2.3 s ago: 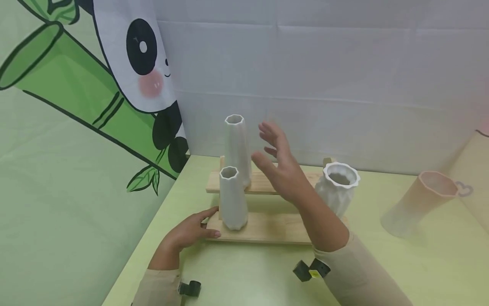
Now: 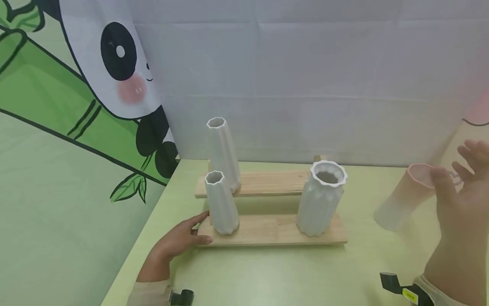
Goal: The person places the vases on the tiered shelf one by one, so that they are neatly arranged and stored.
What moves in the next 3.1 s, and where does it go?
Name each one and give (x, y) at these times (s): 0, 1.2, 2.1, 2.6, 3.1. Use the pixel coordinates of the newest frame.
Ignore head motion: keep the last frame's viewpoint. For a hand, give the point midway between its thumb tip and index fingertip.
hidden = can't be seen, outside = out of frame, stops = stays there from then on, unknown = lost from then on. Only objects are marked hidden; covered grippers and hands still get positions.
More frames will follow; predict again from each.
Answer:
right hand: (441, 154) (420, 168) (420, 170) unknown

